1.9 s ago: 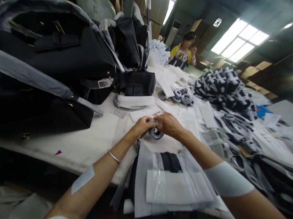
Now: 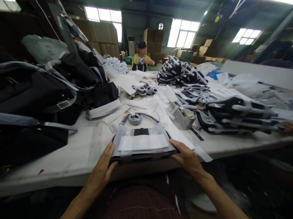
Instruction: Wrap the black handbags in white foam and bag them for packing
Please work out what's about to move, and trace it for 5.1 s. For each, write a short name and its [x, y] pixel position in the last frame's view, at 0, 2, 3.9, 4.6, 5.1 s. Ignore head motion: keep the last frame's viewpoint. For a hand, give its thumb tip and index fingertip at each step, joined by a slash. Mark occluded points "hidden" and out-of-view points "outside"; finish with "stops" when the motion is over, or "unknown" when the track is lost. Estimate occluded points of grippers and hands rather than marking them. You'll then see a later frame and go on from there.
foam-wrapped black handbag: [142, 144] [192, 72] hidden hidden hidden
black handbag with gold clasp: [102, 96] [102, 96] [102, 97] [101, 75] [108, 104]
folded white foam strip: [104, 109] [104, 109] [104, 109] [102, 85] [93, 94]
right hand: [172, 153]/[168, 140] [208, 71]/[209, 74] [109, 95]/[114, 97] [105, 67]/[109, 63] [116, 87]/[108, 87]

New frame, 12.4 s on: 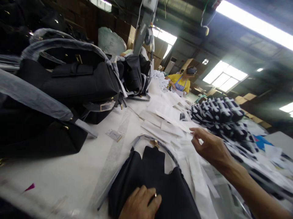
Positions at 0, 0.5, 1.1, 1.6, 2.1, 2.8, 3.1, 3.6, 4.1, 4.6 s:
black handbag with gold clasp: [151, 187] [158, 196] stops
thin white foam sheet: hidden [172, 184] [165, 191] [159, 187] [158, 184] [158, 189] [159, 187] [157, 189] [156, 186] [156, 193]
left hand: [153, 204]/[161, 200] outside/[154, 218] outside [145, 211]/[152, 204] [149, 211]/[151, 209] [157, 208]/[158, 206] [157, 204]/[158, 206] [154, 217]/[159, 207] [154, 212]/[158, 216] [160, 197]/[157, 196]
right hand: [195, 137]/[189, 132] [167, 217]/[158, 217] outside [166, 213]/[158, 210] [160, 211]/[156, 210] [163, 210]/[159, 200] [164, 209]/[159, 196] [160, 208]/[155, 198] [162, 210]/[155, 194] [160, 177]/[155, 176]

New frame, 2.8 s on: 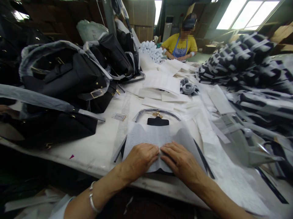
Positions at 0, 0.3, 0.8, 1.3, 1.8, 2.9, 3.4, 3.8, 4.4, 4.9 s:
thin white foam sheet: [160, 145] [161, 144] [161, 147] [159, 144] [161, 148] [162, 153] [164, 156] [165, 154] [166, 153] [164, 158]
left hand: [159, 156]/[159, 155] [158, 154]/[159, 155] [159, 162]/[163, 156] [158, 159]/[162, 161] [161, 149]/[159, 149] [159, 133]/[154, 135] [158, 132]/[154, 136] [156, 130]/[153, 133] [152, 131]/[151, 131] [141, 132]/[145, 128]
right hand: [164, 157]/[160, 151] [165, 156]/[160, 148] [164, 157]/[160, 151] [166, 158]/[158, 149] [162, 137]/[159, 138] [162, 133]/[164, 138] [162, 133]/[166, 140] [162, 129]/[165, 124] [163, 131]/[162, 127] [163, 147]/[158, 140]

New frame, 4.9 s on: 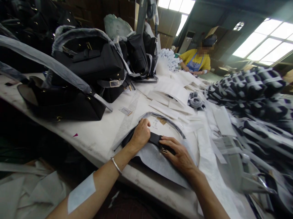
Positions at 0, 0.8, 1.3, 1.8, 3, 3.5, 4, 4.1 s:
left hand: [144, 130]/[150, 127] [154, 174]/[160, 160] [153, 178]/[159, 163] [157, 177]/[161, 159] [157, 177]/[162, 162] [162, 168]/[163, 152] [158, 179]/[163, 158] [158, 179]/[163, 158]
right hand: [163, 150]/[159, 141] [163, 159]/[158, 150] [164, 161]/[158, 154] [164, 164]/[158, 152] [164, 155]/[163, 147] [165, 157]/[160, 147] [165, 160]/[160, 150] [166, 159]/[160, 150]

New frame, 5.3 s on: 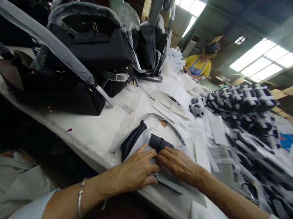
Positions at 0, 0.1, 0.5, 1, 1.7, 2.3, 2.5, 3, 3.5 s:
thin white foam sheet: [163, 162] [163, 162] [163, 162] [159, 154] [168, 157] [167, 158] [163, 156] [164, 162] [164, 162]
left hand: [157, 182]/[161, 172] [157, 182]/[161, 173] [156, 156]/[158, 155] [153, 129]/[151, 124] [162, 134]/[161, 132] [161, 139]/[159, 135] [161, 139]/[158, 134] [160, 140]/[159, 133] [154, 173]/[173, 162]
right hand: [159, 162]/[161, 166] [158, 159]/[160, 164] [158, 156]/[154, 158] [153, 158]/[155, 160] [150, 165]/[152, 151] [184, 143]/[184, 136] [181, 140]/[177, 138] [162, 154]/[166, 138] [169, 156]/[169, 139]

